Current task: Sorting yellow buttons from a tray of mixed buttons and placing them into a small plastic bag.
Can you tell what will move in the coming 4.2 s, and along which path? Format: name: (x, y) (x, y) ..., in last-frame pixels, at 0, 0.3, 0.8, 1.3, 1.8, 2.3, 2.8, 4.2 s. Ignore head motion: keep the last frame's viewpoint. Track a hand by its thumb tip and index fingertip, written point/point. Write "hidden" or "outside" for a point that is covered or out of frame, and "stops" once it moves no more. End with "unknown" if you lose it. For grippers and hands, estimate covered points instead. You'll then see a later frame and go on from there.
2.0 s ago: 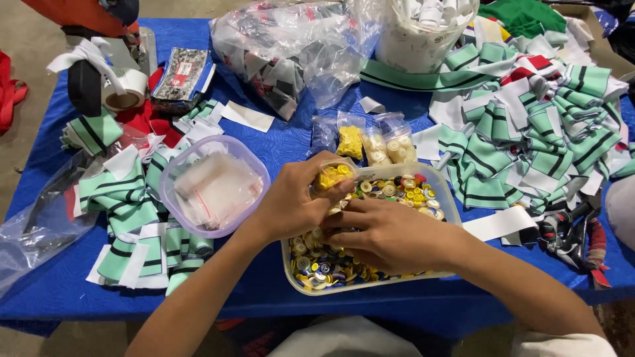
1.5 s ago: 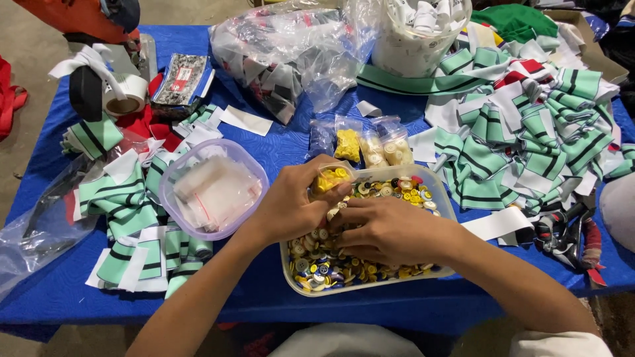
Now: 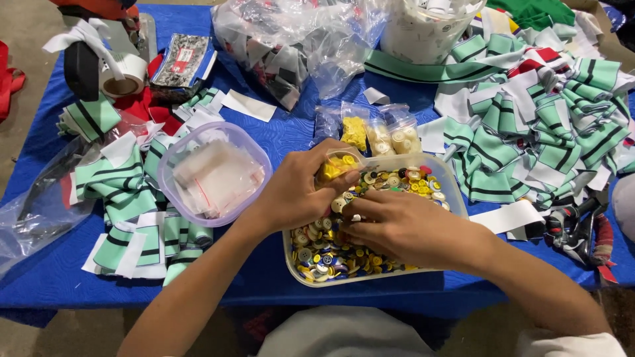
small clear plastic bag of yellow buttons: (339, 166) (339, 165) (339, 166) (340, 165) (340, 166) (340, 167) (340, 167) (345, 179)
left hand: (359, 179)/(359, 159) (358, 180)/(358, 158) (356, 179)/(358, 160) (358, 181)/(361, 163) (358, 179)/(361, 162) (356, 180)/(361, 162) (357, 181)/(362, 161) (359, 194)/(360, 170)
right hand: (350, 235)/(345, 234) (346, 245)/(330, 243) (360, 259)/(331, 251) (378, 197)/(359, 190) (382, 182)/(357, 189) (380, 201)/(359, 197) (377, 202)/(364, 186) (384, 182)/(374, 175)

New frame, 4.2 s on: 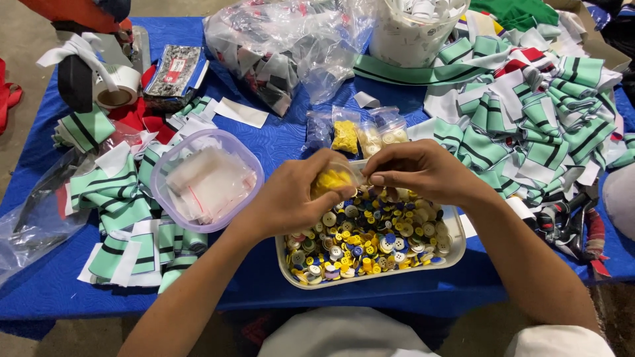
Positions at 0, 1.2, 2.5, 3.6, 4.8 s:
small clear plastic bag of yellow buttons: (335, 180) (335, 176) (332, 181) (345, 191) (342, 173)
left hand: (350, 195)/(350, 172) (345, 184)/(343, 177) (351, 190)/(348, 181) (344, 215)/(359, 177) (353, 194)/(353, 170)
right hand: (374, 182)/(364, 176) (379, 175)/(364, 165) (381, 180)/(360, 172) (367, 182)/(361, 179) (386, 174)/(373, 172)

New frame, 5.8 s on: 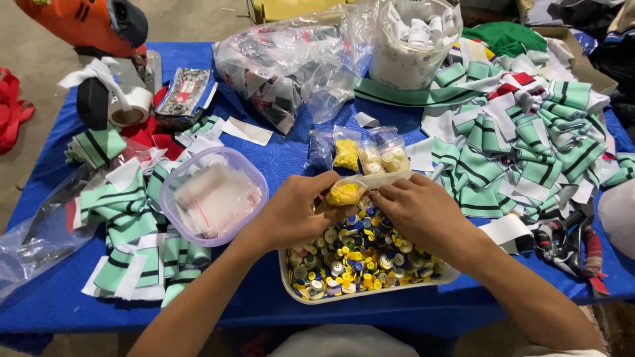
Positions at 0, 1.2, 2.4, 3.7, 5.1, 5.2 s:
left hand: (358, 212)/(346, 202) (356, 214)/(346, 202) (357, 216)/(348, 204) (355, 213)/(346, 203) (351, 204)/(354, 188) (348, 203)/(352, 182)
right hand: (389, 209)/(375, 198) (383, 205)/(364, 208) (374, 204)/(360, 201) (378, 205)/(364, 205) (390, 213)/(375, 213) (381, 226)/(367, 222)

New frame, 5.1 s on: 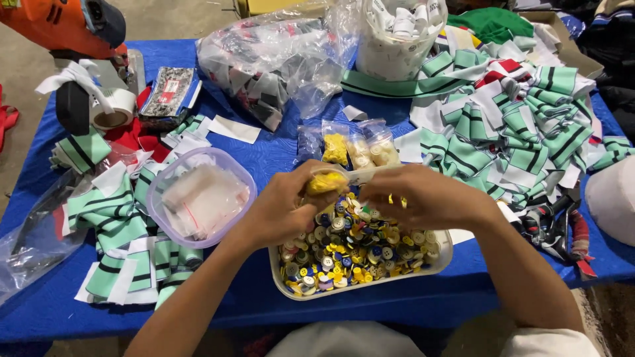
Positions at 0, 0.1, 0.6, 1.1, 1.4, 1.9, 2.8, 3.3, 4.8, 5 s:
small clear plastic bag of yellow buttons: (326, 182) (324, 180) (322, 192) (322, 193) (321, 192) (320, 192) (315, 185) (317, 187) (326, 203) (328, 204)
left hand: (338, 199)/(341, 183) (335, 198)/(338, 177) (342, 207)/(339, 191) (341, 207)/(338, 194) (340, 203)/(338, 188) (340, 205)/(339, 190) (336, 200)/(331, 181) (335, 199)/(333, 180) (342, 215)/(333, 200) (342, 220)/(333, 202)
right hand: (378, 206)/(363, 206) (370, 219)/(357, 216) (383, 202)/(371, 195) (375, 217)/(345, 201) (359, 225)/(334, 223) (369, 202)/(350, 203) (353, 216)/(338, 212) (362, 206)/(339, 197) (361, 190)/(350, 178) (361, 189)/(352, 182)

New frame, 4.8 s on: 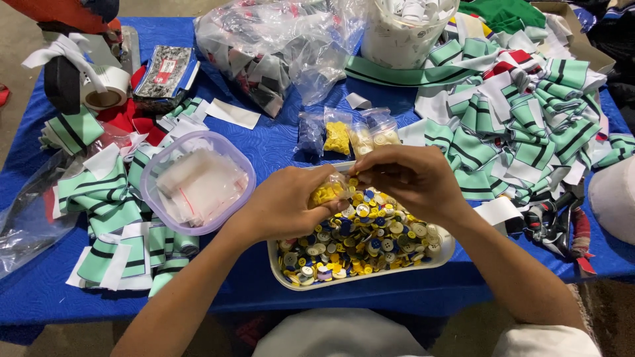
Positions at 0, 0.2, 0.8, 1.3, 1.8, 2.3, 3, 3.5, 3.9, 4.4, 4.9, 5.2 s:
left hand: (344, 205)/(335, 189) (344, 210)/(336, 191) (346, 215)/(337, 195) (344, 216)/(340, 190) (343, 212)/(339, 191) (341, 214)/(339, 190) (343, 213)/(341, 189) (345, 214)/(342, 190) (345, 209)/(345, 186) (346, 209)/(344, 188) (344, 201)/(348, 183) (348, 207)/(361, 175)
right hand: (366, 179)/(355, 166) (366, 178)/(357, 170) (358, 188)/(346, 189) (360, 187)/(345, 179) (362, 186)/(349, 184) (362, 190)/(351, 185) (362, 186)/(356, 184) (364, 189)/(358, 187) (370, 178)/(365, 170) (357, 194)/(344, 180) (358, 186)/(351, 177) (361, 181)/(353, 176)

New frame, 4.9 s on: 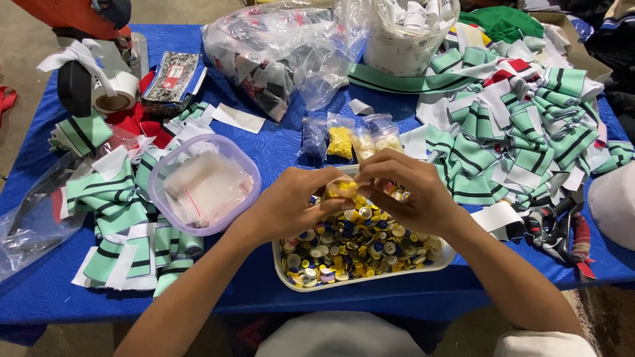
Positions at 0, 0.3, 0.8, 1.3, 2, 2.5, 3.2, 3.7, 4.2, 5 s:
small clear plastic bag of yellow buttons: (342, 188) (344, 190) (345, 192) (346, 184) (341, 185) (344, 188) (341, 185) (330, 179) (333, 186) (341, 182)
left hand: (348, 204)/(353, 186) (353, 210)/(365, 178) (348, 208)/(352, 187) (348, 208)/(351, 181) (351, 201)/(344, 187) (351, 200)/(345, 193) (350, 194)/(359, 180) (354, 205)/(345, 172) (352, 201)/(349, 182) (350, 206)/(350, 169)
right hand: (362, 189)/(356, 180) (365, 184)/(358, 179) (364, 188)/(355, 181) (374, 178)/(363, 171) (367, 184)/(360, 176) (366, 185)/(360, 178) (363, 194)/(360, 189) (361, 196)/(359, 189) (363, 193)/(358, 193) (374, 177)/(364, 169)

